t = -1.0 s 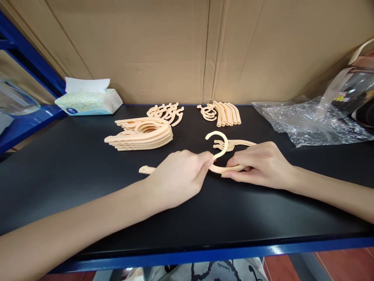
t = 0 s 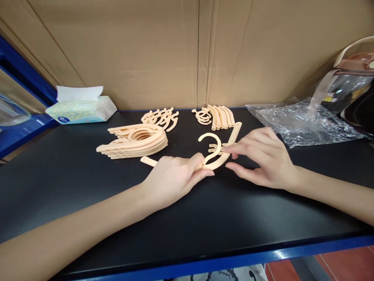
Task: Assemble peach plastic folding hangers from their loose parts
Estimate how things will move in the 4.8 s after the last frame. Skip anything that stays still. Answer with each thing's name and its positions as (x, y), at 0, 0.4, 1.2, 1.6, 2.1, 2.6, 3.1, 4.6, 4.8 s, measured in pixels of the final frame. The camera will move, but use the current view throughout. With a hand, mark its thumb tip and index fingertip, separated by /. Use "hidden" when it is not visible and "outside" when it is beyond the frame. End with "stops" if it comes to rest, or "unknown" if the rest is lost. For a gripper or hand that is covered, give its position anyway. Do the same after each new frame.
peach folding hanger body with hook: (210, 162) (211, 163) (224, 171) (222, 177) (221, 178) (221, 174) (224, 173) (227, 166) (227, 167)
peach hanger arm extension: (224, 146) (224, 146) (224, 146) (224, 146) (224, 146) (224, 146) (227, 146) (226, 137) (225, 143)
left hand: (211, 170)/(193, 175) (211, 172)/(192, 178) (209, 179)/(209, 178) (213, 181)/(218, 161) (217, 189)/(216, 161) (211, 179)/(215, 162) (210, 178)/(216, 163) (213, 185)/(219, 167) (214, 187)/(224, 160)
right hand: (228, 161)/(223, 152) (224, 169)/(209, 153) (225, 169)/(227, 171) (226, 172)/(225, 174) (225, 178)/(222, 174) (231, 164)/(229, 171) (231, 150)/(234, 153) (233, 141)/(227, 141) (233, 146)/(227, 144)

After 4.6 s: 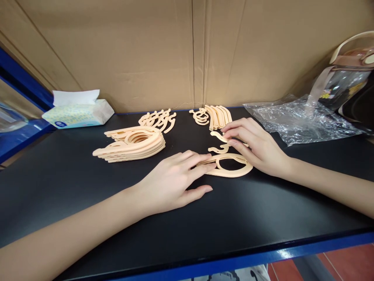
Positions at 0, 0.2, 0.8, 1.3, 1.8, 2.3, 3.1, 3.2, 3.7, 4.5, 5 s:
peach hanger arm extension: (223, 138) (221, 143) (221, 149) (216, 146) (198, 154) (206, 164) (199, 164) stops
left hand: (211, 187)/(217, 168) (212, 189)/(222, 161) (213, 195)/(226, 156) (210, 184)/(223, 150) (190, 163)/(214, 156) (193, 168)/(206, 171) (204, 172)/(202, 169) (204, 173)/(202, 169) (207, 177)/(203, 170) (207, 180)/(202, 172) (205, 180)/(204, 171)
right hand: (230, 141)/(224, 141) (230, 146)/(224, 145) (228, 155)/(224, 155) (226, 162)/(216, 152) (222, 170)/(220, 164) (221, 167)/(215, 162) (222, 162)/(216, 160) (222, 162)/(216, 160) (222, 161)/(218, 161) stops

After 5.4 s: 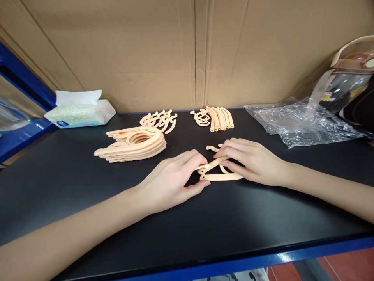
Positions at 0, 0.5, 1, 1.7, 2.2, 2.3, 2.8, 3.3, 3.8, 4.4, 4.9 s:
peach folding hanger body with hook: (223, 169) (223, 170) (223, 169) (225, 174) (225, 174) (225, 174) (227, 171) (229, 171) (226, 168) (227, 162) (226, 164)
peach hanger arm extension: (200, 167) (201, 167) (202, 169) (202, 171) (202, 170) (201, 170) (201, 164) (199, 162) (199, 159) (194, 169) (196, 174)
left hand: (207, 181)/(205, 172) (207, 173)/(204, 173) (207, 178)/(205, 174) (208, 182)/(206, 179) (207, 181)/(206, 178) (207, 182)/(206, 178) (210, 187)/(205, 171) (214, 190)/(205, 166) (200, 162)/(201, 165) (202, 170)/(196, 167) (203, 175)/(198, 175)
right hand: (223, 165)/(218, 162) (224, 166)/(217, 164) (225, 168)/(216, 166) (222, 174)/(219, 167) (222, 171)/(224, 168) (222, 171)/(225, 167) (221, 165)/(226, 163) (223, 161)/(226, 160) (222, 161)/(225, 159) (223, 152)/(229, 153) (221, 156)/(227, 156)

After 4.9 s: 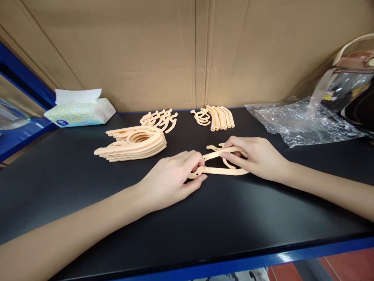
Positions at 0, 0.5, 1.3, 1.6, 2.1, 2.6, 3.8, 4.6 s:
right hand: (222, 154)/(227, 155) (221, 157)/(229, 156) (221, 184)/(225, 171) (223, 176)/(226, 172) (223, 175)/(223, 169) (223, 174)/(225, 168) stops

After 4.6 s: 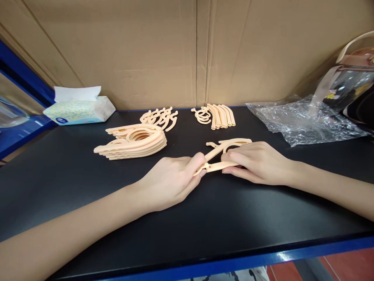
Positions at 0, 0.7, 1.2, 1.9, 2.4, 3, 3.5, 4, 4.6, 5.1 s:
peach hanger arm extension: (199, 170) (199, 176) (199, 176) (200, 175) (200, 176) (200, 177) (200, 178) (197, 170) (197, 174) (197, 174)
left hand: (202, 171)/(198, 176) (211, 176)/(195, 181) (208, 176)/(198, 181) (211, 177)/(199, 181) (211, 179)/(199, 181) (210, 181)/(198, 183) (209, 181)/(198, 183) (205, 170)/(193, 179) (208, 174)/(197, 175) (209, 175)/(191, 180)

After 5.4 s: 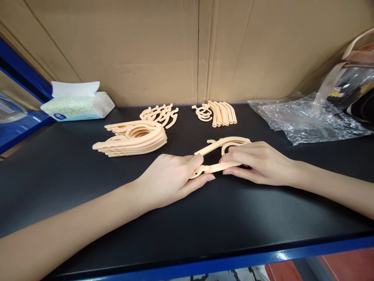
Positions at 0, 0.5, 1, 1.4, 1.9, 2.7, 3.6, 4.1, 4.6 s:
peach hanger arm extension: (198, 172) (197, 172) (200, 170) (203, 168) (204, 169) (204, 168) (204, 168) (199, 170) (198, 171)
left hand: (210, 176)/(191, 178) (212, 177)/(193, 177) (207, 171)/(193, 178) (202, 170)/(193, 178) (203, 172)/(193, 179) (201, 171)/(192, 179) (203, 169)/(192, 178) (209, 176)/(193, 177) (208, 176)/(194, 175)

